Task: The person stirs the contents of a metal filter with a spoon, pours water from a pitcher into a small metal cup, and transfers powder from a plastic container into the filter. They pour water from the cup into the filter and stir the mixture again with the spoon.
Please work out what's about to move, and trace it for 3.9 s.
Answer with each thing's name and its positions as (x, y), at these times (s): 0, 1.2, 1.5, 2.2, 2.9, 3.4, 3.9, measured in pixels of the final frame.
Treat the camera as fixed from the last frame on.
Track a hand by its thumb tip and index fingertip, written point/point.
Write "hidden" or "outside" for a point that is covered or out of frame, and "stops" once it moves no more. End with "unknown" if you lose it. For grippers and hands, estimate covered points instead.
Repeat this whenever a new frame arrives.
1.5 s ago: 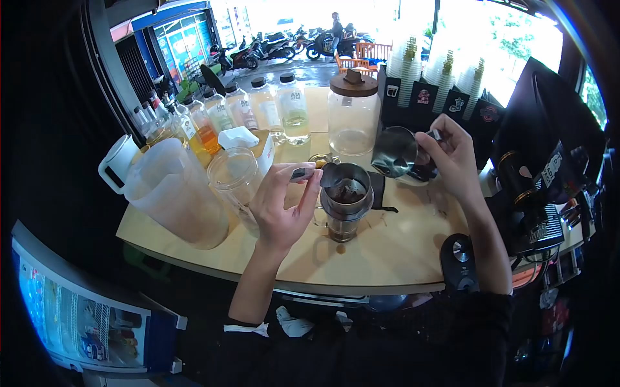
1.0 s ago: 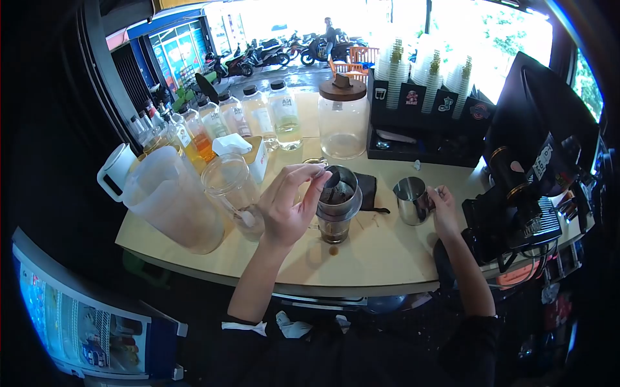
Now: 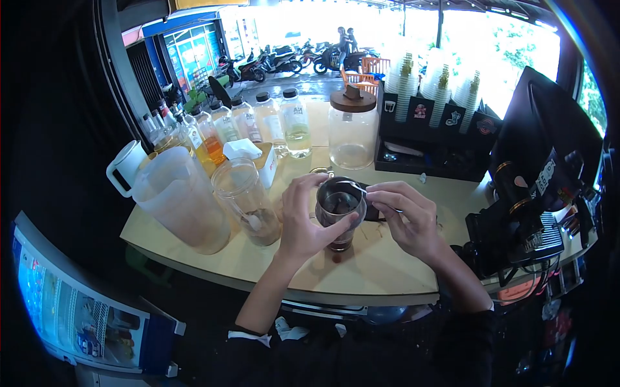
metal spoon: (362, 190) (359, 200) (359, 199) (370, 195) stops
metal coffee drip filter: (340, 202) (336, 190) (338, 196) (339, 197) (342, 199) stops
left hand: (353, 211)/(331, 181) (347, 210)/(330, 166) (342, 218)/(336, 170) (336, 219)/(339, 169) (338, 222)/(345, 172) stops
right hand: (376, 204)/(370, 191) (384, 208)/(379, 202) (384, 205)/(378, 200) (397, 178)/(382, 182) (403, 168)/(389, 176) (398, 168)/(383, 176) (394, 170)/(382, 178)

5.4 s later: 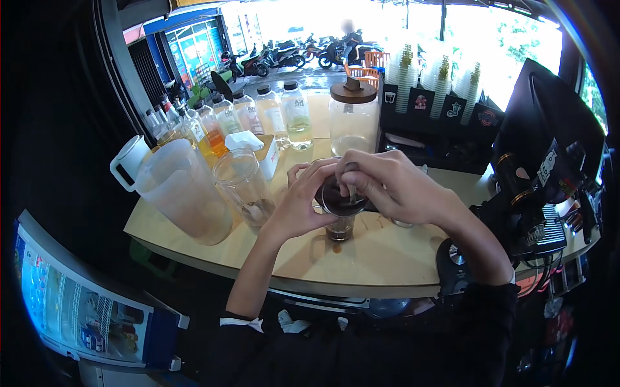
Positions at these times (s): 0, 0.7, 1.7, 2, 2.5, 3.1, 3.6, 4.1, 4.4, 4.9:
small steel milk jug: (405, 207) (405, 207) (405, 207) (405, 207) (405, 207) (405, 207) (405, 207) (405, 207) (408, 204) (399, 175)
metal spoon: (352, 188) (360, 181) (359, 177) (361, 178) (411, 162) (393, 225) (383, 234) stops
metal coffee drip filter: (342, 195) (337, 188) (348, 190) (346, 189) (334, 178) (333, 176) (331, 177) (332, 181) stops
left hand: (342, 215)/(339, 166) (340, 211)/(334, 159) (344, 211)/(345, 162) (343, 210)/(343, 161) (343, 204)/(326, 152) (344, 193)/(323, 152) (339, 193)/(323, 155) (342, 197)/(323, 158) stops
right hand: (348, 179)/(351, 171) (379, 154)/(366, 160) (357, 155)/(357, 162) (371, 150)/(362, 160) (461, 148)/(446, 142) (408, 235)/(402, 229) (397, 247)/(391, 242) (443, 203)/(444, 195) (428, 208)/(426, 212) (429, 166)/(429, 174)

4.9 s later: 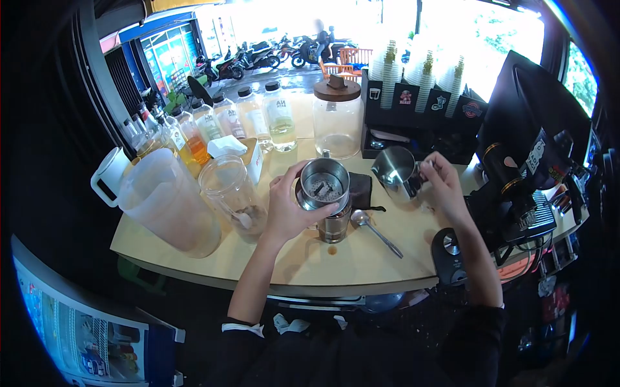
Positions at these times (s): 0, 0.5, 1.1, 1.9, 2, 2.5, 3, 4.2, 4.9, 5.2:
small steel milk jug: (398, 173) (363, 144) (349, 142) (359, 143) (360, 143) (349, 142) (340, 142) (354, 147) (350, 149) (359, 153)
right hand: (422, 162)/(422, 169) (374, 127)/(383, 124) (353, 133)/(365, 121) (367, 136)/(380, 125) (367, 137)/(381, 125) (357, 136)/(370, 123) (344, 137)/(357, 118) (360, 148)/(371, 133) (359, 163)/(363, 151) (366, 147)/(378, 139)

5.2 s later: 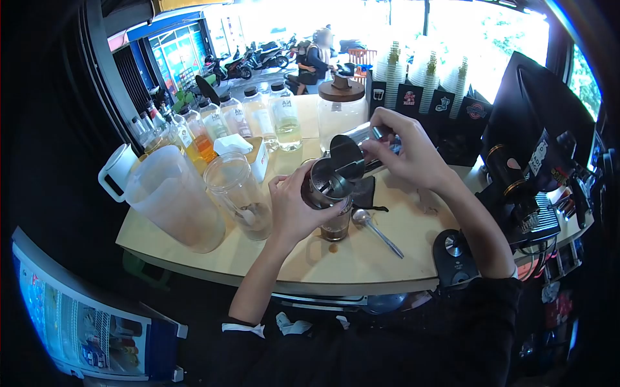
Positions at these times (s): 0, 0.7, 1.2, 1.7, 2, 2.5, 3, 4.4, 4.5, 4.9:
small steel milk jug: (358, 152) (408, 192) (405, 198) (403, 199) (403, 198) (403, 199) (395, 201) stops
clear plastic powder container: (238, 194) (238, 194) (238, 194) (238, 194) (238, 194) (238, 194) (238, 194) (252, 225) stops
left hand: (343, 204)/(320, 161) (340, 194)/(318, 157) (337, 191)/(315, 156) (342, 197)/(320, 161) (342, 202)/(321, 166) (343, 209)/(320, 167) (242, 207)/(205, 183) (269, 235)/(236, 199) stops
right hand: (365, 146)/(376, 138) (425, 175)/(427, 184) (423, 193)/(423, 200) (420, 195)/(422, 203) (419, 196)/(421, 204) (417, 198)/(419, 203) (425, 182)/(435, 176) (240, 242)/(237, 230) (238, 242)/(235, 235) (240, 248)/(240, 244)

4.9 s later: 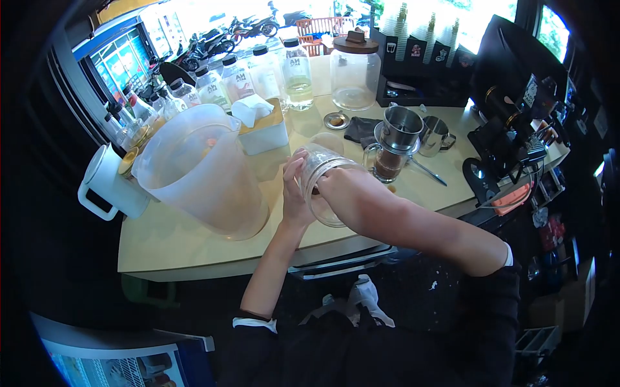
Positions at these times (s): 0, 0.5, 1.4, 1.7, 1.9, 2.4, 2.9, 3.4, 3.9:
clear plastic powder container: (325, 181) (323, 177) (315, 154) (304, 148) (295, 142) stops
white plastic spoon: hidden (322, 190) (336, 145) (335, 124) (362, 107) (422, 106) (421, 108) (418, 113) (419, 113)
left hand: (339, 187)/(300, 157) (339, 187)/(297, 155) (326, 180)/(284, 147) (325, 176)/(279, 147) (324, 173)/(274, 145) (326, 158)/(275, 136) (412, 145)/(386, 107) (414, 147)/(384, 115) (413, 148)/(383, 118)
right hand: (339, 200)/(335, 196) (349, 187)/(342, 186) (372, 143)/(360, 141) (383, 122)/(372, 121) (403, 107)/(395, 106) (451, 109)/(445, 108) stops

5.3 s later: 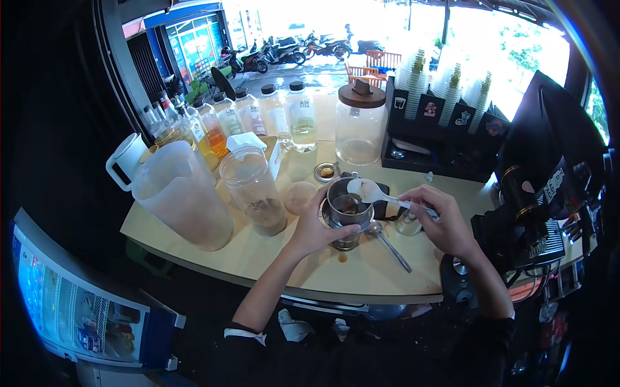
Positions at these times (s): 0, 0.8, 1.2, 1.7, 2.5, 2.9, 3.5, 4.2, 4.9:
small steel milk jug: (408, 222) (408, 222) (408, 222) (408, 222) (428, 210) (375, 228) (233, 249) stops
white plastic spoon: (386, 197) (256, 163) (257, 183) (259, 207) (259, 207) hidden hidden hidden hidden
large translucent plastic pitcher: (182, 195) (182, 195) (182, 195) (182, 195) (182, 195) (182, 195) (182, 195) (189, 194) (156, 206)
left hand: (357, 226)/(340, 180) (266, 232)/(258, 202) (295, 219)/(292, 190) (325, 198)/(335, 168) (341, 232)/(339, 187) (281, 223)/(276, 198) (153, 230)/(147, 214) (137, 161)/(156, 151) (133, 180)/(141, 160)
right hand: (413, 206)/(403, 198) (263, 153)/(262, 148) (297, 144)/(300, 129) (437, 212)/(440, 208) (452, 210)/(448, 214) (437, 219)/(428, 225) (257, 239)/(257, 245) stops

